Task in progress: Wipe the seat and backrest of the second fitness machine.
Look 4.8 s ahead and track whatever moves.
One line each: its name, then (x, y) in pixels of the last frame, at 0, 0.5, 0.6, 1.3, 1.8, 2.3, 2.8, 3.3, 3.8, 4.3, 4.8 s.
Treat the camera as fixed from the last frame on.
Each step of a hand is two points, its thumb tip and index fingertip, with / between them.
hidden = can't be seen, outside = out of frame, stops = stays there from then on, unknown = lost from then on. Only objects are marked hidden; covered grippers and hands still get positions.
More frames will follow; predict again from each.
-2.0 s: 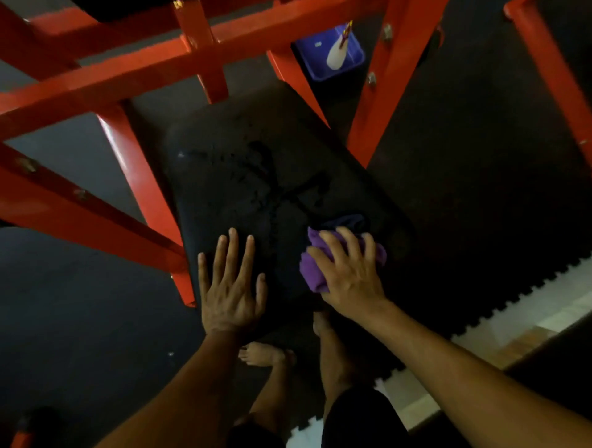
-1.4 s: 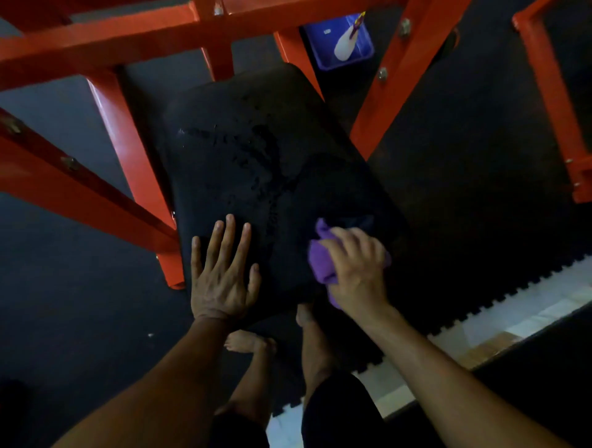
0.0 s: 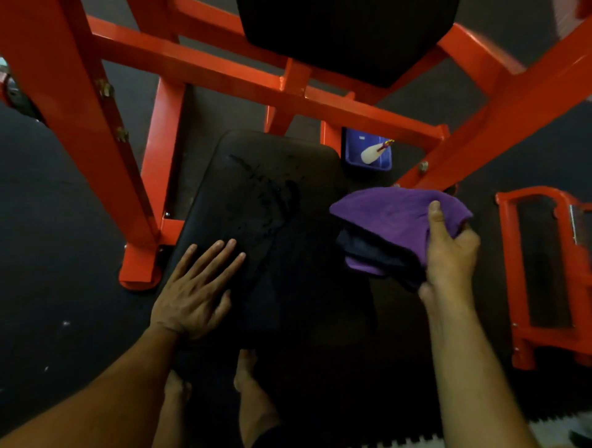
purple cleaning cloth: (398, 226) (308, 207) (307, 203) (305, 236) (309, 216) (249, 144) (246, 151) (341, 239) (330, 259) (332, 259) (212, 239)
left hand: (227, 290)/(237, 252) (226, 290)/(238, 252) (226, 289)/(237, 251) (226, 290)/(237, 252) (226, 291)/(237, 252) (226, 289)/(236, 250) (226, 290)/(236, 251) (226, 292)/(238, 251) (226, 185)/(246, 169) (273, 199)/(297, 187) (272, 196)/(296, 187)
right hand: (437, 197)/(437, 202) (289, 249)/(294, 208) (285, 238)/(287, 191) (298, 258)/(288, 216) (304, 228)/(296, 188) (221, 140)/(231, 120) (232, 158)/(228, 134) (329, 243)/(338, 210) (303, 264)/(340, 244) (310, 260)/(342, 246) (168, 236)/(219, 219)

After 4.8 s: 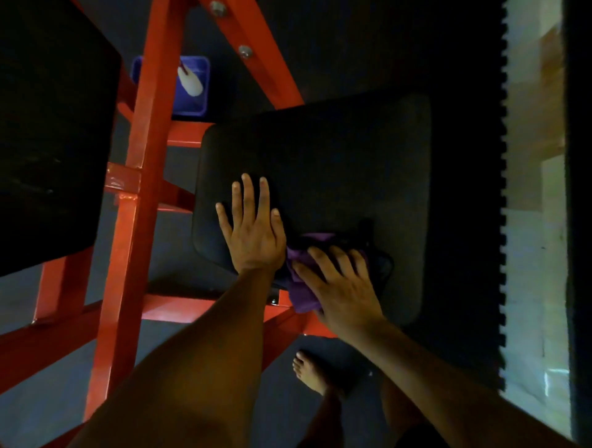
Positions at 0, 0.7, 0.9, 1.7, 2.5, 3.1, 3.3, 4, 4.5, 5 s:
purple cleaning cloth: (319, 270) (382, 283) (390, 209) (391, 289) outside hidden hidden hidden hidden hidden
left hand: (270, 208)/(256, 181) (270, 211)/(256, 181) (270, 211)/(256, 181) (277, 215)/(261, 183) outside/(63, 431) unknown
right hand: (316, 312)/(299, 264) (377, 307)/(372, 256) (378, 232)/(378, 185) (385, 307)/(376, 261) outside/(365, 359) unknown

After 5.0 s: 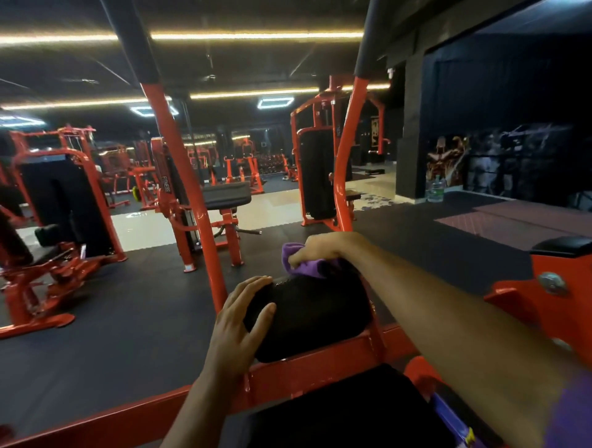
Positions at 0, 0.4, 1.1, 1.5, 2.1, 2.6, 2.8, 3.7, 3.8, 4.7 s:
purple cleaning cloth: (310, 261) (323, 297) (308, 263) (325, 317) (305, 261) (317, 305) (302, 264) (256, 292) (258, 311) (256, 310)
left hand: (270, 304)/(270, 279) (276, 315)/(268, 280) (280, 341)/(261, 300) (282, 318)/(264, 283) (280, 313)/(267, 286) (283, 331)/(270, 298) (285, 331)/(272, 299) (252, 348)/(237, 306) (249, 348)/(239, 309) (254, 353)/(236, 310)
right hand: (290, 258)/(307, 261) (313, 301)/(323, 269) (290, 257)/(306, 262) (311, 323)/(327, 287) (286, 270)/(302, 264) (302, 301)/(311, 272) (281, 262)/(297, 259) (232, 285)/(245, 267) (245, 317)/(251, 276) (237, 304)/(254, 272)

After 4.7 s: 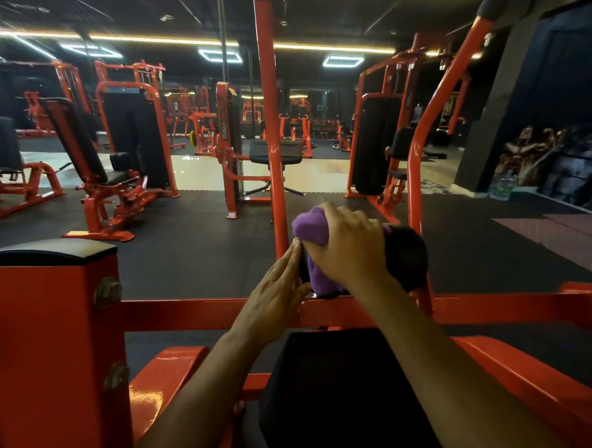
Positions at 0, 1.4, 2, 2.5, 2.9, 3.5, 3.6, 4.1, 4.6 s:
purple cleaning cloth: (318, 245) (321, 219) (320, 259) (315, 251) (317, 223) (495, 382) (490, 382) (475, 399) (466, 373)
left hand: (311, 281)/(299, 241) (309, 291)/(299, 251) (310, 300)/(304, 262) (312, 304)/(303, 264) (310, 306)/(301, 265) (342, 381)/(342, 336) (342, 381)/(340, 336) (369, 413)/(367, 361) (369, 414)/(367, 363)
right hand: (303, 235)/(321, 211) (305, 214)/(313, 215) (307, 256)/(321, 225) (299, 244)/(316, 216) (299, 213)/(314, 212) (492, 370)/(505, 338) (487, 370)/(504, 342) (459, 379)/(470, 362) (451, 352)/(458, 336)

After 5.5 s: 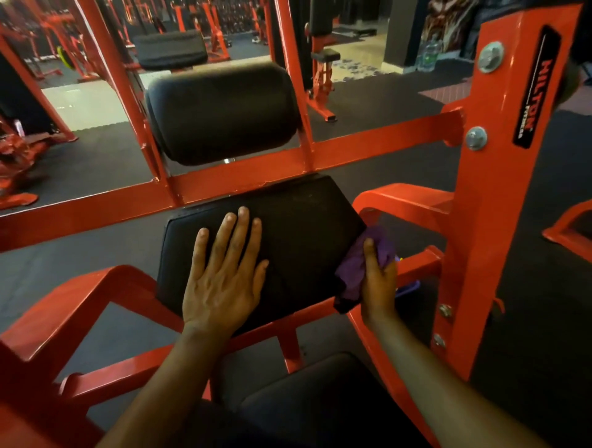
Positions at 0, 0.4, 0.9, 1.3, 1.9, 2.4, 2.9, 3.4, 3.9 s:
purple cleaning cloth: (363, 265) (365, 211) (229, 215) (344, 191) (195, 227) (339, 197) (322, 267) (306, 222) (308, 218)
left hand: (259, 260)/(247, 219) (256, 268)/(247, 228) (253, 281)/(252, 245) (252, 283)/(249, 244) (240, 306)/(250, 273) (242, 303)/(248, 267) (245, 275)/(237, 237) (244, 279)/(238, 242) (237, 291)/(235, 252)
right hand: (366, 239)/(363, 247) (353, 201)/(355, 168) (200, 216)/(180, 200) (336, 186)/(306, 172) (173, 227)/(148, 213) (348, 197)/(322, 161) (310, 282)/(301, 243) (302, 233)/(298, 194) (310, 218)/(303, 181)

